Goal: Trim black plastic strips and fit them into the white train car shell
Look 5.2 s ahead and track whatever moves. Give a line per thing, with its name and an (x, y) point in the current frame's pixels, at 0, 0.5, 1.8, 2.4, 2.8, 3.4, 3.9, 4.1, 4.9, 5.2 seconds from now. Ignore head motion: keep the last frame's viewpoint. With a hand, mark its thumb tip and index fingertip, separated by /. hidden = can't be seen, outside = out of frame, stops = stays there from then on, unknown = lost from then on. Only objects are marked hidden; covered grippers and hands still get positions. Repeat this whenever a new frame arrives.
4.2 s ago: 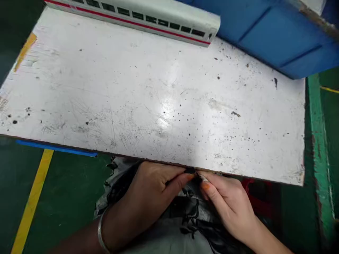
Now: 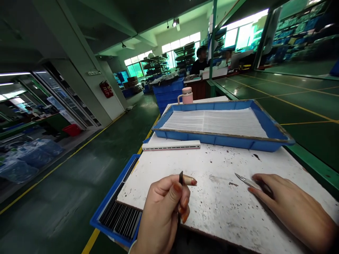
black plastic strip: (180, 194) (184, 188) (192, 203) (197, 191) (195, 190) (211, 235) (213, 242) stops
small metal snips: (253, 185) (251, 183) (248, 183) (244, 185) (242, 186) (211, 222) (212, 233) (213, 233) (207, 227) (209, 229)
left hand: (180, 174)/(194, 184) (187, 188)/(194, 189) (193, 188)/(210, 208) (200, 195)/(207, 207) (197, 197)/(205, 204) (213, 236)/outside (211, 240)/outside (210, 240)/outside (209, 241)/outside (210, 241)/(223, 248)
right hand: (251, 185)/(254, 180) (252, 186)/(253, 185) (251, 185)/(254, 183) (252, 186)/(255, 183) (253, 187)/(255, 183) (243, 248)/(229, 229) outside/(222, 253) outside/(221, 249) (227, 251)/(215, 238) (228, 253)/(218, 243)

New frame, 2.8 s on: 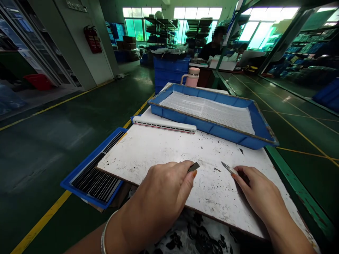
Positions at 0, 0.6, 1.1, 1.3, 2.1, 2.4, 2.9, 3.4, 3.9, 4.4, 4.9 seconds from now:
black plastic strip: (193, 168) (191, 207) (189, 212) stops
small metal snips: (233, 171) (207, 199) (195, 206) (195, 206) (189, 201) (191, 202) (191, 202) (191, 202) (192, 203) stops
left hand: (196, 175)/(199, 182) (194, 208)/(196, 229) (188, 210)/(193, 229) (188, 211)/(195, 224) (186, 211)/(195, 223) (187, 211)/(197, 217) (187, 210)/(198, 211) (187, 210)/(197, 213) (186, 209)/(195, 218) stops
right hand: (234, 174)/(235, 171) (218, 219)/(209, 204) (203, 231)/(195, 221) (203, 229)/(195, 218) (200, 220)/(192, 209) (201, 221)/(193, 213) (201, 222)/(192, 213) (201, 222)/(192, 212) (201, 221)/(193, 214) (200, 222)/(195, 219) (201, 222)/(194, 218)

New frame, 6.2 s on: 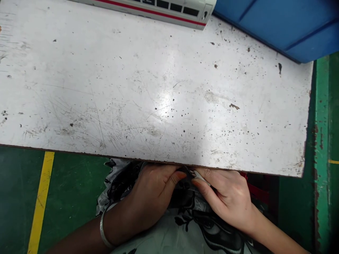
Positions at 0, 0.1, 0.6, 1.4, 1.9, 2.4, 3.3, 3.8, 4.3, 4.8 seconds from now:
black plastic strip: (183, 169) (183, 169) (183, 169) (181, 193) (183, 196) (184, 194) (184, 173) (185, 170) (189, 175) (188, 178)
small metal snips: (199, 176) (199, 176) (198, 175) (202, 192) (202, 201) (201, 196) (217, 184) (196, 175) (196, 174) (197, 180)
left hand: (181, 171)/(192, 171) (181, 171)/(193, 172) (182, 170)/(193, 170) (184, 200)/(187, 210) (185, 207)/(193, 203) (187, 205)/(191, 205) (185, 176)/(183, 190) (186, 173)/(187, 186) (192, 179)/(191, 190) (190, 181)/(188, 190)
right hand: (198, 179)/(192, 174) (198, 179)/(191, 173) (196, 177)/(192, 176) (202, 205)/(191, 194) (201, 220)/(196, 201) (199, 215)/(196, 198) (216, 188)/(206, 174) (203, 180)/(195, 179) (203, 179)/(195, 182) (202, 187)/(193, 186)

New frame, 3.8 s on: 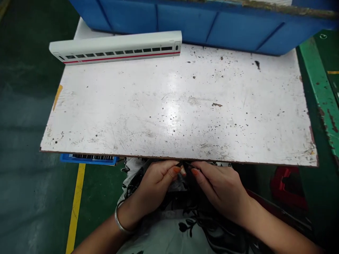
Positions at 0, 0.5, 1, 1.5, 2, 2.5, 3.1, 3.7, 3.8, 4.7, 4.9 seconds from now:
black plastic strip: (181, 164) (184, 168) (184, 171) (180, 179) (180, 181) (180, 182) (180, 183) (180, 184) (180, 184) (183, 189) (183, 189)
small metal snips: (191, 168) (191, 167) (192, 172) (193, 176) (193, 178) (193, 179) (191, 181) (191, 183) (191, 183) (217, 178) (218, 179)
left hand: (181, 166)/(184, 178) (185, 170)/(186, 181) (185, 173)/(185, 182) (180, 181)/(179, 185) (182, 185)/(177, 192) (181, 186)/(177, 190) (180, 186)/(174, 196) (180, 187)/(173, 198) (179, 187)/(172, 199) (183, 192)/(176, 201) (182, 192)/(178, 198)
right hand: (196, 171)/(190, 172) (195, 170)/(191, 174) (195, 177)/(189, 177) (198, 179)/(190, 175) (199, 180)/(191, 175) (199, 180)/(190, 176) (198, 182)/(190, 178) (198, 181)/(190, 182) (198, 183)/(190, 183) (201, 175)/(199, 181) (204, 176)/(202, 182)

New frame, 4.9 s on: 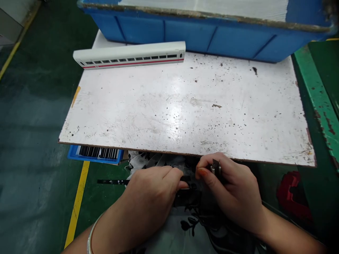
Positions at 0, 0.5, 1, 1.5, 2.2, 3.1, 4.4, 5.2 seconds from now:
black plastic strip: (184, 179) (168, 180) hidden hidden (166, 207) (172, 212) hidden hidden
small metal snips: (216, 169) (241, 169) hidden hidden (187, 216) (190, 220) (211, 114) (212, 114)
left hand: (183, 181)/(179, 188) (166, 188)/(168, 188) (153, 240)/(155, 238) (141, 251)/(146, 238) (163, 224)/(167, 224) (175, 225)/(175, 239) unknown
right hand: (203, 167)/(201, 172) (208, 161)/(209, 171) unknown

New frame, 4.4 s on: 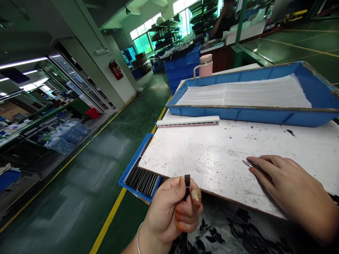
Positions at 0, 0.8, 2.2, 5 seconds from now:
black plastic strip: (187, 187) (186, 181) (213, 198) (212, 198)
small metal snips: (251, 165) (253, 165) (229, 208) (233, 206)
left hand: (185, 177)/(194, 204) (181, 170)/(194, 197) (210, 199)/(213, 198) (212, 199)/(213, 212)
right hand: (252, 169)/(249, 160) (251, 171)/(253, 163) (230, 209)/(223, 214) (236, 209)/(230, 214)

